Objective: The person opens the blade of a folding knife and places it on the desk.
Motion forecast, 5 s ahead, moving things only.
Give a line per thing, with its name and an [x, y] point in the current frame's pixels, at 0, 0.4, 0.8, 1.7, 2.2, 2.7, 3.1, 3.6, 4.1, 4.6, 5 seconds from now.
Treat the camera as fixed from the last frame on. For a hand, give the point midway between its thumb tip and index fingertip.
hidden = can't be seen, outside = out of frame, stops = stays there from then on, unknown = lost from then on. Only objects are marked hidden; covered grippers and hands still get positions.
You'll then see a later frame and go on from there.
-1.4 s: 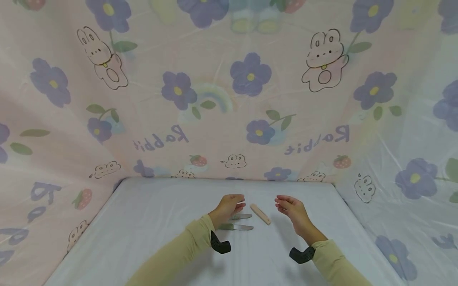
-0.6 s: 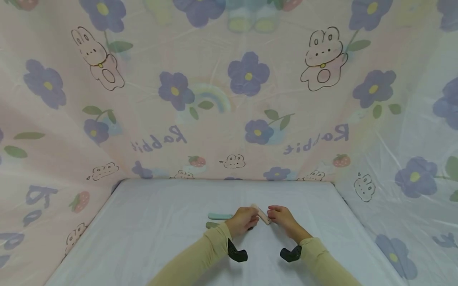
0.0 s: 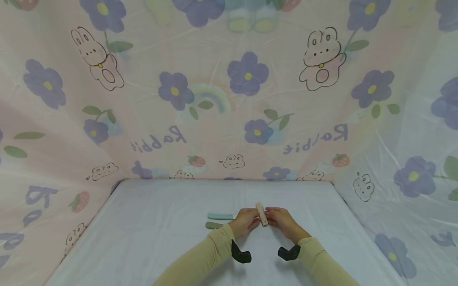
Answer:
pink folding knife: [261, 214] [264, 214] [262, 213] [249, 234] [242, 244] [238, 246] [238, 246] [237, 247] [238, 251] [237, 255] [236, 254]
left hand: [262, 213] [263, 212] [262, 212] [250, 230] [243, 240] [240, 242] [240, 243] [237, 242] [239, 246] stops
right hand: [269, 212] [270, 210] [267, 212] [253, 231] [246, 241] [243, 244] [243, 245] [242, 245] [244, 245] [244, 249] [244, 249]

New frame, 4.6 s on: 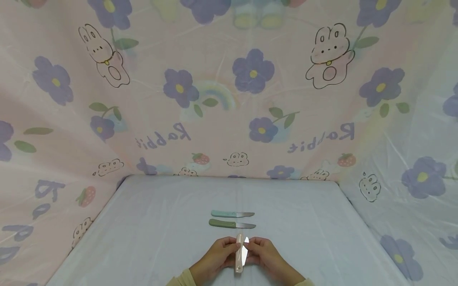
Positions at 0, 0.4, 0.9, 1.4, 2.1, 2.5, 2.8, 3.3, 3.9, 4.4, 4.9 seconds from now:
pink folding knife: [240, 253] [239, 252] [237, 252] [232, 250] [231, 243] [232, 241] [231, 239] stops
left hand: [243, 246] [241, 245] [236, 243] [228, 239] [220, 235] [218, 235] [216, 235] [215, 234] [214, 234] [216, 239] [216, 239]
right hand: [247, 247] [247, 247] [252, 246] stops

